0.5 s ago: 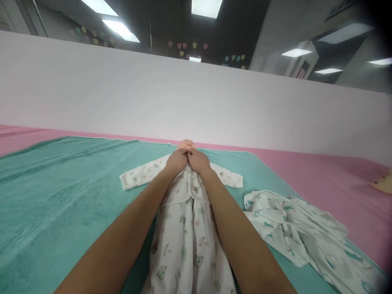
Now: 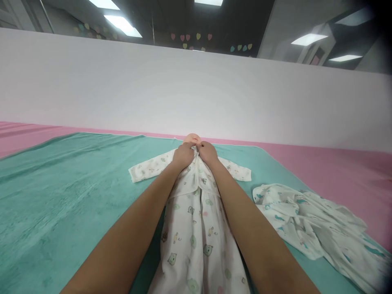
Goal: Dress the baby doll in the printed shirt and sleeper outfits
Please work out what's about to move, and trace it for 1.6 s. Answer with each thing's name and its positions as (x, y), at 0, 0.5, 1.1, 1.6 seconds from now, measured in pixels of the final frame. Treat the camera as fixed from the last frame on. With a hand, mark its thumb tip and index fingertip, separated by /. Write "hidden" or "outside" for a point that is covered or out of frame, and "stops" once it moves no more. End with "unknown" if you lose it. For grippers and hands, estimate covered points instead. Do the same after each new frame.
white animal-print baby sleeper: (198, 200) (195, 205) (196, 207) (197, 209)
left hand: (190, 151)/(197, 144) (189, 158)/(197, 152) (189, 175)/(193, 159) (190, 175)/(195, 158)
right hand: (199, 145)/(198, 151) (199, 156)/(196, 152) (196, 164)/(200, 165) (201, 164)/(202, 167)

